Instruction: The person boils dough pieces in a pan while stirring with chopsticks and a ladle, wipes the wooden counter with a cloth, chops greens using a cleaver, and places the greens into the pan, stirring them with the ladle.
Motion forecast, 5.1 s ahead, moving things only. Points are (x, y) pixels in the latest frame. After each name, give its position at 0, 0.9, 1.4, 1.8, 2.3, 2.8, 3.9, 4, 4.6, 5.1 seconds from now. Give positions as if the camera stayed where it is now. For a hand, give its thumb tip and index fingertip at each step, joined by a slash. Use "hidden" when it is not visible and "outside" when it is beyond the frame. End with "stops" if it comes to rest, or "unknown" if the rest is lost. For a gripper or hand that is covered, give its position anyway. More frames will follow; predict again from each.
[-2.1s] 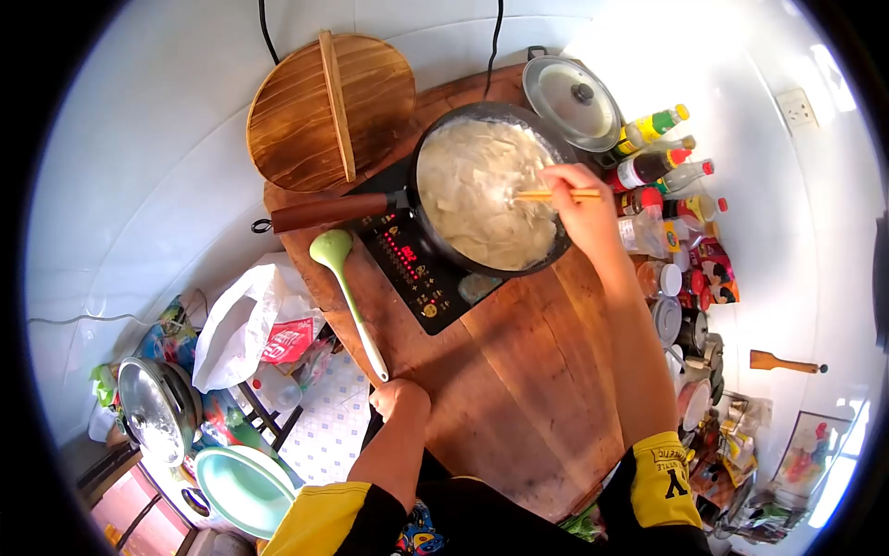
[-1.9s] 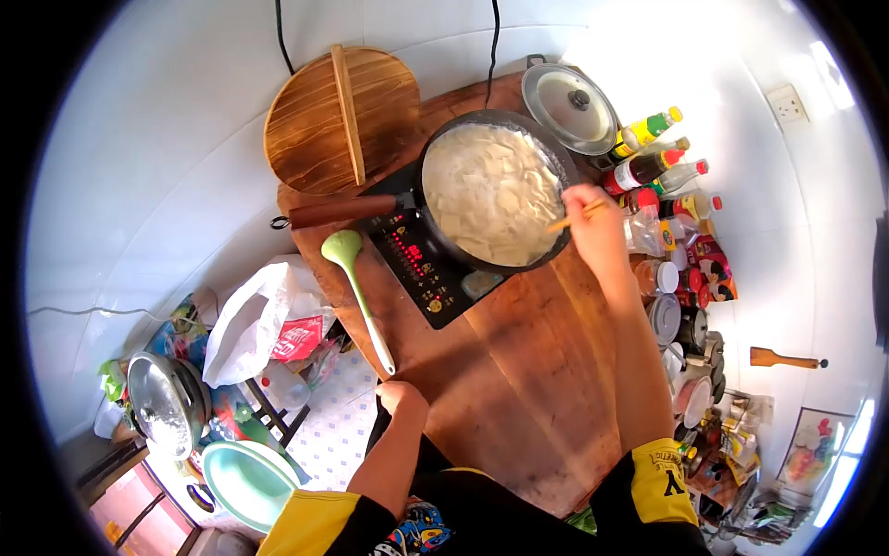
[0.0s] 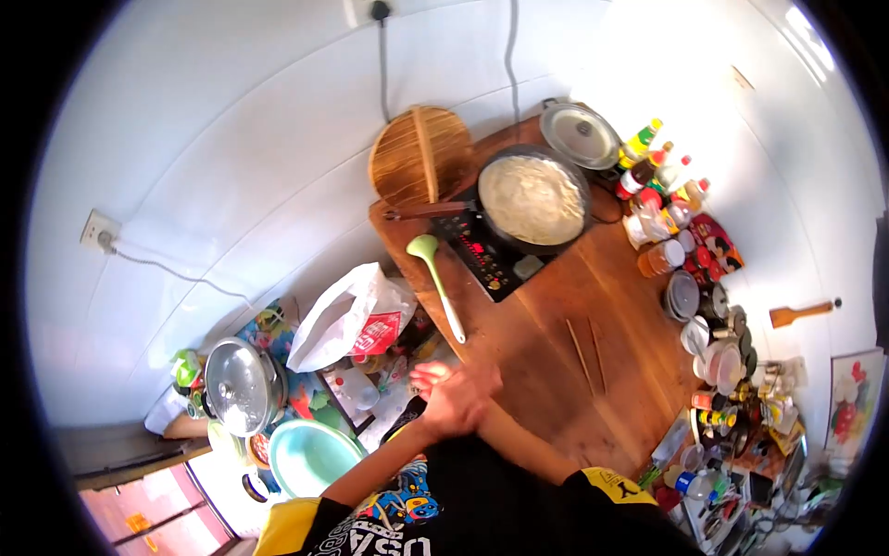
green ladle with white handle: (438, 282) (438, 274) (436, 283) (565, 182) (534, 201) (536, 192) (536, 208) (528, 197) (532, 217) (583, 209)
left hand: (464, 386)/(461, 360) (343, 425)/(349, 419) (366, 460)/(372, 460) (375, 390)/(377, 393) (381, 369)/(386, 371) (380, 376)/(385, 377) (438, 220)/(431, 207) (439, 220)/(433, 206) (430, 216)/(434, 208) (432, 218)/(433, 208)
right hand: (458, 356)/(446, 344) (442, 325)/(457, 310) (468, 336)/(472, 327) (569, 220)/(574, 212) (553, 237)/(557, 227) (550, 227)/(556, 214) (553, 238)/(551, 223) (544, 227)/(543, 213) (556, 250)/(551, 236) (613, 236)/(608, 222)

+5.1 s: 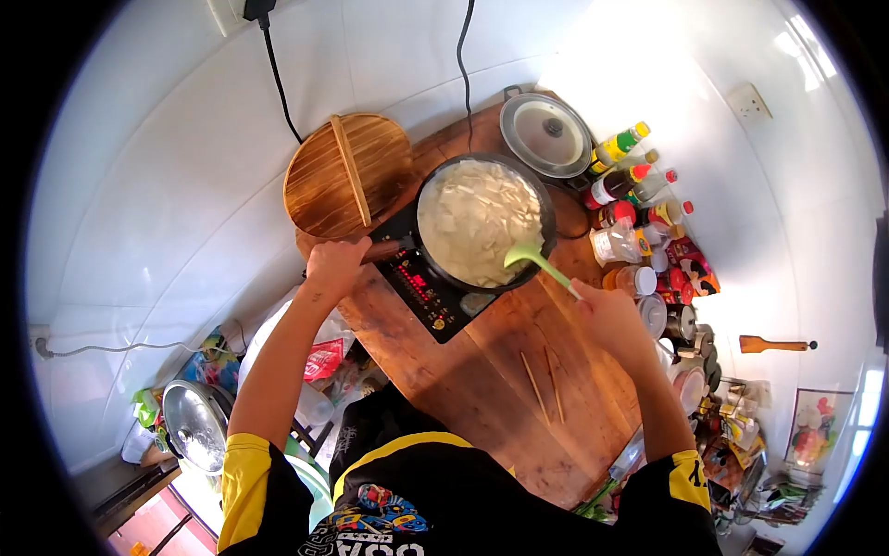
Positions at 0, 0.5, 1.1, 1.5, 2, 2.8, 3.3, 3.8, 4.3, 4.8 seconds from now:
green ladle with white handle: (546, 265) (501, 225) (489, 238) (511, 257) (506, 200) (529, 220) (463, 206) (493, 273) (522, 197) (531, 269)
left hand: (360, 264)/(360, 250) (366, 265)/(360, 249) (362, 269)/(360, 253) (360, 269)/(359, 254) (359, 269)/(361, 255) (364, 282)/(366, 268) (370, 286)/(371, 279) stops
right hand: (581, 302)/(576, 279) (524, 258)/(520, 239) (515, 276)/(510, 256) (547, 295)/(541, 279) (532, 232)/(529, 222) (552, 258)/(552, 256) (474, 242)/(477, 240) (521, 311)/(521, 299) (540, 231)/(542, 222) (554, 313)/(556, 300)

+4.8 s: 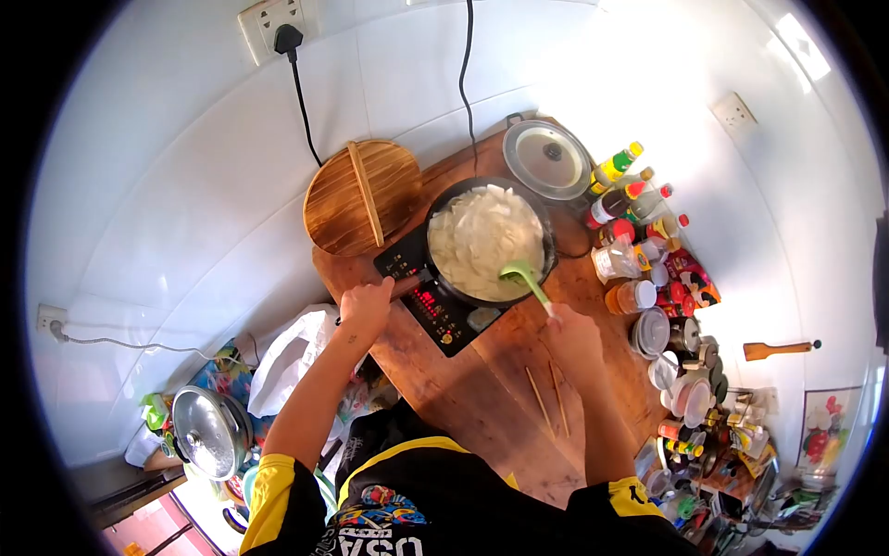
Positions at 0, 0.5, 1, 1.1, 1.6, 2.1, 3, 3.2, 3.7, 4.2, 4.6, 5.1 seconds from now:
green ladle with white handle: (532, 284) (501, 283) (490, 288) (497, 284) (502, 291) stops
left hand: (381, 301)/(383, 291) (361, 336)/(351, 307) (344, 429)/(346, 421) (347, 429)/(347, 421) (357, 478)/(351, 450) (324, 459)/(335, 445) (417, 519)/(428, 505) (373, 468)/(368, 464) (356, 499)/(353, 496) (340, 519)/(336, 512) (333, 530)/(330, 519) (432, 543)/(436, 527)
right hand: (552, 320)/(554, 309) (515, 329)/(519, 316) (483, 340)/(490, 317) (502, 339)/(517, 314) (351, 415)/(338, 409) (353, 434)/(333, 443) (411, 486)/(393, 480) (444, 483)/(433, 480) outside outside outside outside

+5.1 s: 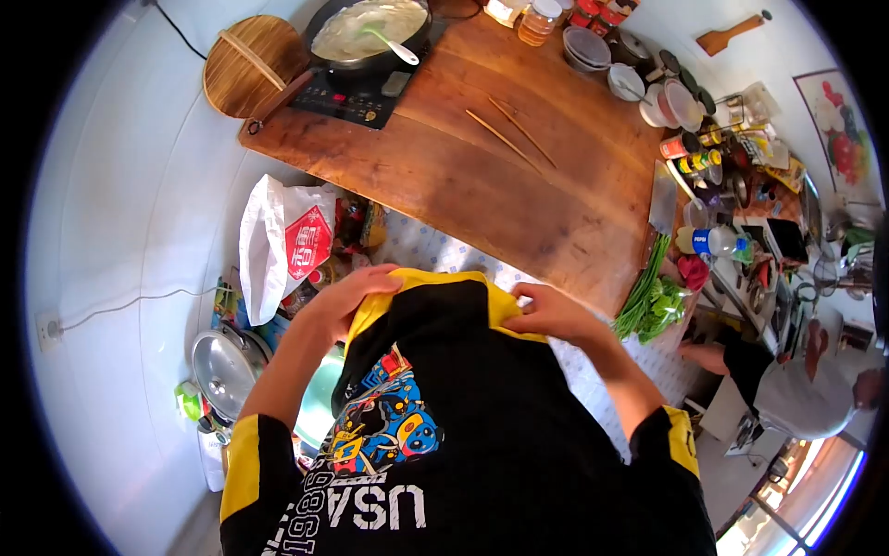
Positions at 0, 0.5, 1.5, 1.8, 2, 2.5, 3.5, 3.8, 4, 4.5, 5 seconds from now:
red cloth: (693, 271) (693, 271) (693, 271) (693, 271) (693, 271) (693, 271) (693, 271) (693, 271) (695, 270) (712, 297) (608, 227)
bunch of green chives: (642, 289) (642, 289) (642, 289) (642, 289) (642, 289) (642, 289) (642, 289) (642, 289) (642, 289) (642, 289) (649, 263)
left hand: (406, 286)/(416, 277) (399, 263)/(410, 271) (473, 393)/(485, 363) (485, 407)/(496, 379) (483, 400)/(498, 381) (570, 416)/(553, 436) (464, 403)/(475, 391) (481, 345)/(482, 338) (523, 343)/(521, 333) (600, 315)/(592, 310) (618, 249)/(615, 232)
right hand: (508, 325)/(507, 320) (396, 355)/(389, 330) (574, 393)/(564, 379) (579, 415)/(573, 413) (575, 426)/(566, 426) (532, 443)/(541, 438) (612, 399)/(609, 397) (654, 328)/(652, 331) (690, 279)/(699, 277) (707, 310)/(713, 305) (648, 250)/(658, 251)

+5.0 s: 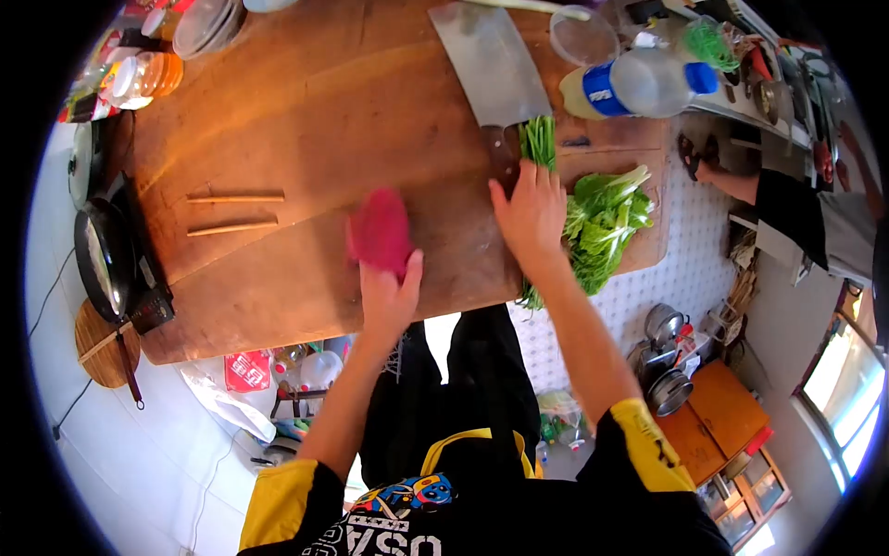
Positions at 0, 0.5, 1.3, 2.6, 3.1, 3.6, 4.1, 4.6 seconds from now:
pair of wooden chopsticks: (233, 213) (233, 213) (233, 213) (233, 213) (233, 213) (221, 189) (206, 224) (215, 237)
red cloth: (381, 234) (465, 193) (509, 272) (477, 274) (405, 199) (290, 201) (247, 120) (267, 114)
bunch of green chives: (538, 174) (539, 214) (551, 183) (560, 193) stops
left hand: (418, 255)/(399, 227) (460, 236)/(464, 205) (498, 302)/(514, 281) (474, 306)/(479, 280) (374, 250)/(366, 218) (228, 190)/(199, 183) (217, 245)/(209, 241) (224, 257)/(209, 246)
right hand: (500, 182)/(521, 170) (500, 186)/(519, 168) (562, 229)/(576, 206) (470, 170)/(496, 162) (400, 236)/(418, 202) (304, 229)/(293, 199) (260, 136)/(256, 117) (274, 134)/(272, 115)

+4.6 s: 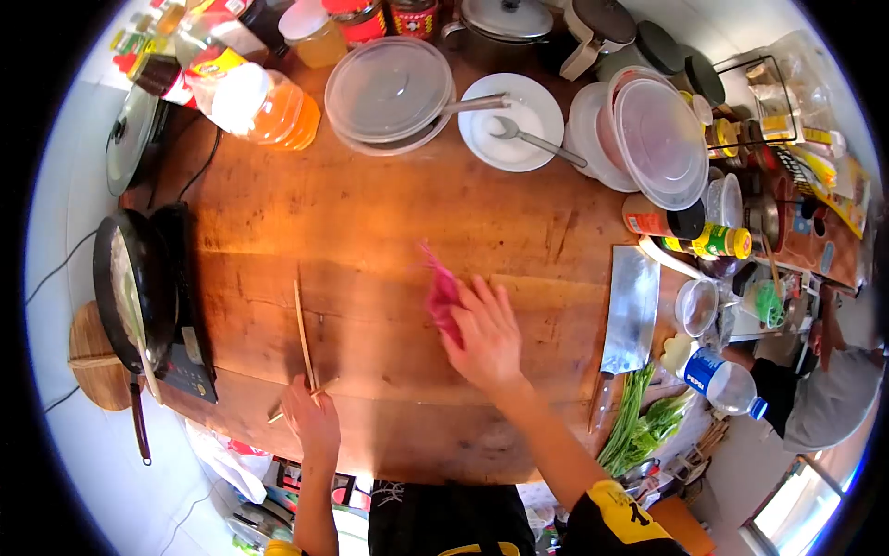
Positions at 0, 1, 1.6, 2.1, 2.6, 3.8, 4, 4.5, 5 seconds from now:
red cloth: (444, 299) (539, 181) (488, 106) (471, 82) (461, 69) (596, 210) (586, 241) (599, 346) (585, 229)
white bowl with metal spoon: (510, 122) (444, 242) (393, 342) (402, 366) (415, 373) (524, 132) stops
red-labelled jar with black lid: (663, 217) (663, 217) (663, 217) (663, 217) (663, 217) (663, 217) (663, 217) (650, 221) (591, 290)
left hand: (320, 396)/(303, 377) (415, 272)/(415, 250) (362, 378)/(364, 343) (373, 403)/(372, 364) (378, 408)/(373, 368) (497, 158)/(500, 148) (503, 218)/(502, 213) (653, 243)/(647, 201) (609, 313)/(593, 240)
right hand: (447, 327)/(455, 308) (529, 227)/(537, 190) (478, 144)/(487, 116) (476, 117)/(475, 88) (462, 104)/(462, 80) (583, 228)/(609, 203) (569, 274)/(596, 246) (557, 313)/(577, 289) (579, 243)/(598, 221)

